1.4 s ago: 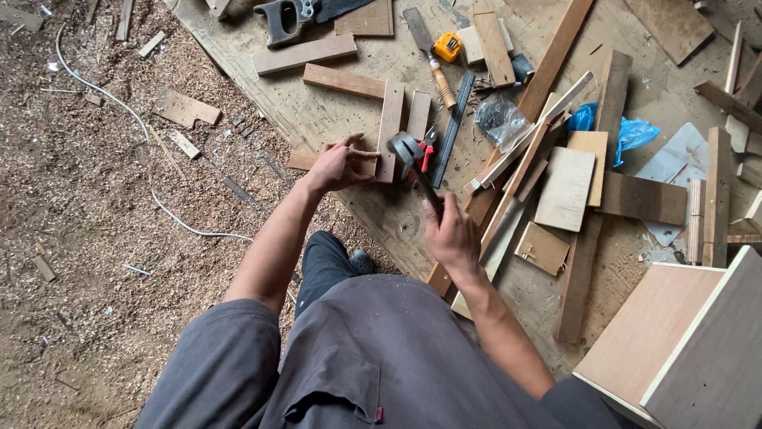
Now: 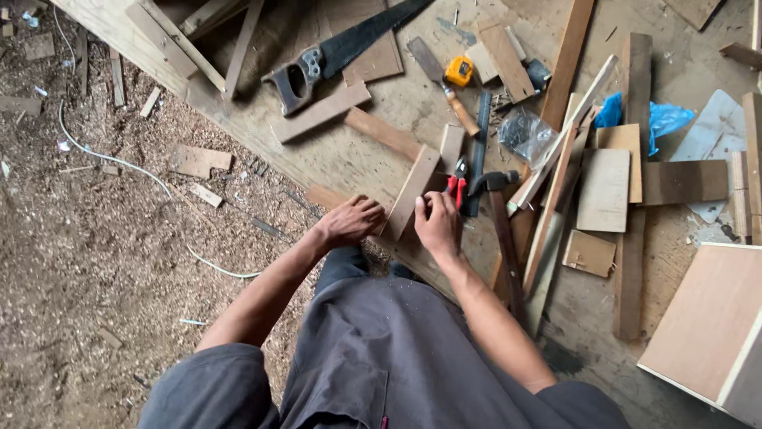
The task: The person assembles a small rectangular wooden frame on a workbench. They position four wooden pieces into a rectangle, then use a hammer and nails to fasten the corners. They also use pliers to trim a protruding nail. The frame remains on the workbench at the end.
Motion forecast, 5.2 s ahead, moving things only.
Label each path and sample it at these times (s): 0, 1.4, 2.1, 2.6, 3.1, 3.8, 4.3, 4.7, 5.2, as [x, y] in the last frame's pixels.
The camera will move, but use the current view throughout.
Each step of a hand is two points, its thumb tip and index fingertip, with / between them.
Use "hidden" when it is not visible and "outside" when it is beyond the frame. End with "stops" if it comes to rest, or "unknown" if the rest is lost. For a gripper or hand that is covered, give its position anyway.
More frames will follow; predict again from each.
three-sided wooden frame: [387, 185] [363, 175] [364, 171] [362, 177] stops
flat wooden slat: [321, 112] [321, 112] [345, 102] [376, 130] [384, 122] [384, 119] [382, 121] [383, 123] [385, 130]
left hand: [372, 230]/[382, 218] [332, 114]/[313, 106] [340, 105]/[341, 95] [359, 187]/[365, 141] [333, 207]/[341, 183] [341, 127]/[333, 79] [336, 116]/[345, 92] [334, 117]/[345, 92] [341, 122]/[342, 94]
right hand: [418, 201]/[426, 199] [396, 179]/[428, 158] [408, 160]/[427, 131] [412, 152]/[418, 130] [420, 145]/[427, 123] [419, 148]/[427, 125] [423, 148]/[431, 116] [423, 150]/[431, 122] [424, 155]/[429, 129]

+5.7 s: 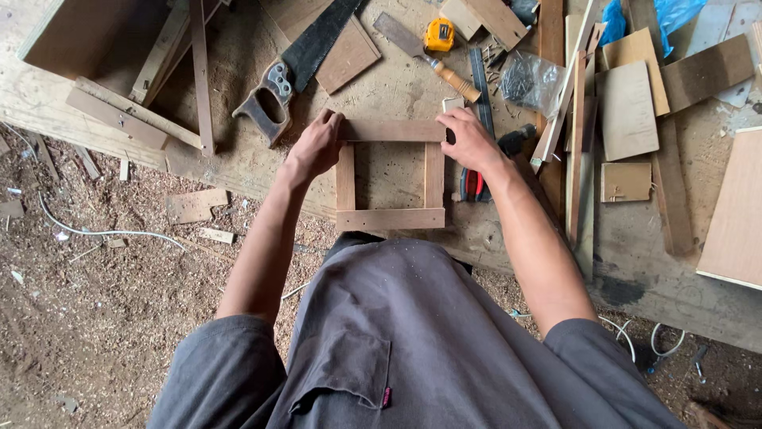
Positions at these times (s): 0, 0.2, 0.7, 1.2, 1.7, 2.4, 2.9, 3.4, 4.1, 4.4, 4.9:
claw hammer with wooden handle: [538, 197] [538, 197] [538, 197] [538, 197] [559, 185] [565, 184] [542, 180] [555, 181] [487, 182] [441, 187] [425, 185]
left hand: [340, 138]/[336, 112] [333, 137]/[334, 113] [341, 138]/[337, 108] [341, 150]/[339, 102] [472, 120]/[466, 116] [513, 84]/[500, 80] [480, 85]/[475, 80] [380, 129]/[384, 137] [334, 128]/[337, 117] [336, 119]/[343, 123] [345, 125]/[351, 130]
right hand: [441, 145]/[438, 117] [441, 145]/[438, 116] [441, 145]/[439, 117] [444, 147]/[444, 107] [534, 179]/[552, 158] [541, 186]/[553, 166] [528, 188]/[532, 168] [532, 179]/[539, 170] [467, 171]/[472, 168] [424, 175]/[425, 173] [407, 177]/[409, 172]

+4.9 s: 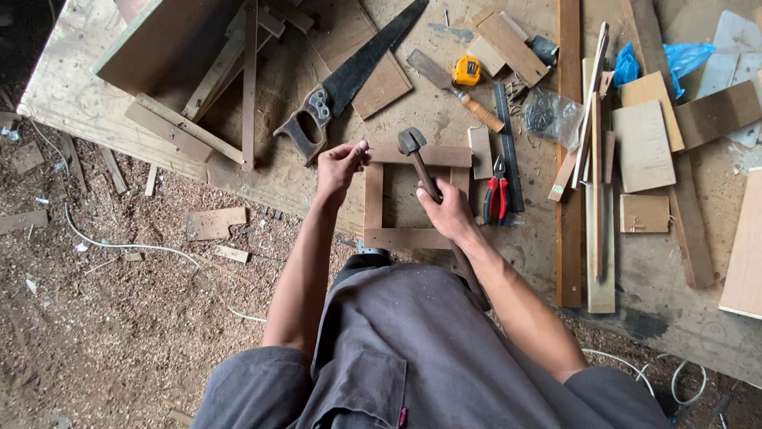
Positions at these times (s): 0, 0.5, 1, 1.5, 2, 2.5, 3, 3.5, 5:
claw hammer with wooden handle: [437, 199] [434, 199] [434, 201] [433, 202] [431, 191] [423, 187] [425, 185] [421, 187] [427, 179]
left hand: [363, 143]/[368, 149] [374, 146]/[370, 148] [376, 151]/[373, 151] [379, 154]/[376, 150] [375, 153]/[379, 150] [379, 155]/[380, 151] [378, 154]/[378, 149] [381, 172]/[350, 135] [373, 178]/[356, 152]
right hand: [419, 193]/[421, 190] [418, 193]/[420, 189] [419, 194]/[421, 192] [419, 192]/[422, 191] [417, 182]/[422, 188] [409, 177]/[417, 177] [411, 179]/[419, 184] [418, 185]/[422, 180] [423, 176]/[426, 173]

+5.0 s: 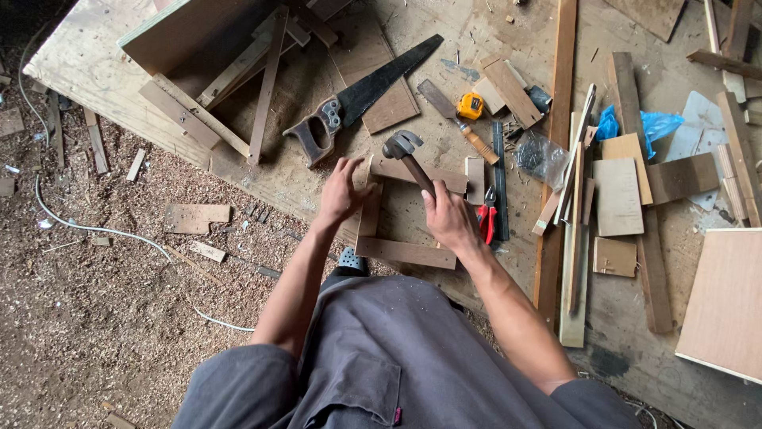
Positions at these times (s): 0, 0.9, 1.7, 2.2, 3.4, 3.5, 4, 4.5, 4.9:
claw hammer with wooden handle: [431, 194] [430, 200] [428, 197] [433, 197] [425, 206] [423, 214] [413, 211] [433, 196] [449, 208]
left hand: [375, 188]/[363, 161] [375, 176]/[380, 151] stops
right hand: [425, 191]/[428, 190] [422, 194]/[428, 196] [421, 195]/[427, 194] [426, 194]/[432, 191] [418, 209]/[429, 205] [415, 211]/[423, 204] [405, 208]/[411, 204] [425, 192]/[432, 190] [438, 202]/[444, 203]

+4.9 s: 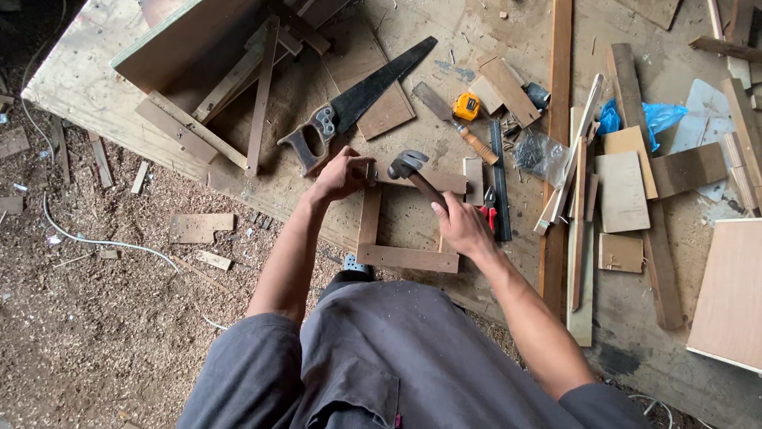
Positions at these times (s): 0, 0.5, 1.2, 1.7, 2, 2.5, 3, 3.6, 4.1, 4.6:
claw hammer with wooden handle: [445, 209] [444, 225] [442, 241] [441, 249] stops
red-handled pliers: [488, 214] [488, 214] [488, 214] [490, 216] [494, 209] [410, 188] [397, 192] [400, 186] [387, 176] [374, 166]
left hand: [371, 186]/[374, 160] [372, 187]/[374, 159] [373, 184]/[374, 159] [374, 185]/[374, 159] [373, 185]/[374, 160] [373, 186]/[373, 160] [372, 186]/[372, 161] [372, 187]/[374, 161] [375, 191]/[372, 157] [370, 181]/[370, 176]
right hand: [435, 203]/[441, 204] [432, 217]/[439, 223] [431, 234]/[437, 240] [470, 231]/[494, 228] [479, 216]/[481, 235] [423, 203]/[425, 199] [407, 201]/[416, 199] [403, 195]/[425, 199] [390, 171]/[401, 171] [405, 131]/[405, 107]

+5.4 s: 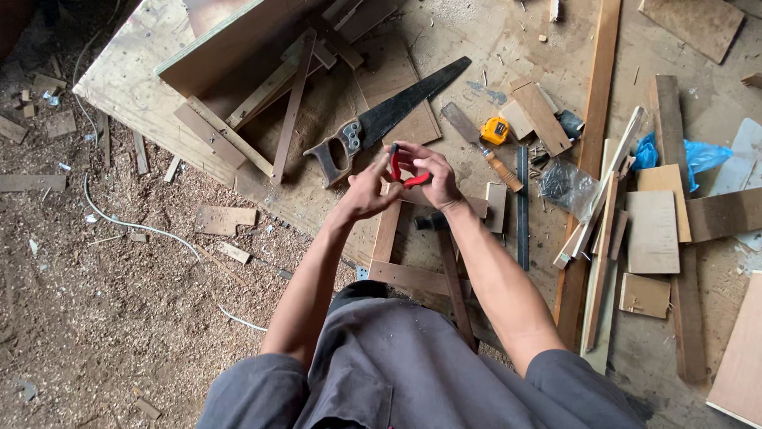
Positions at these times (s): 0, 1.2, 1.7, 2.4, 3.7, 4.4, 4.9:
red-handled pliers: [402, 174] [405, 159] [415, 157] hidden [428, 198] stops
right hand: [421, 159]/[396, 142] [416, 122]/[395, 148] [440, 107]/[418, 125] [364, 224]/[355, 217] [432, 219]/[442, 188] [426, 207]/[443, 189] [432, 213]/[448, 205]

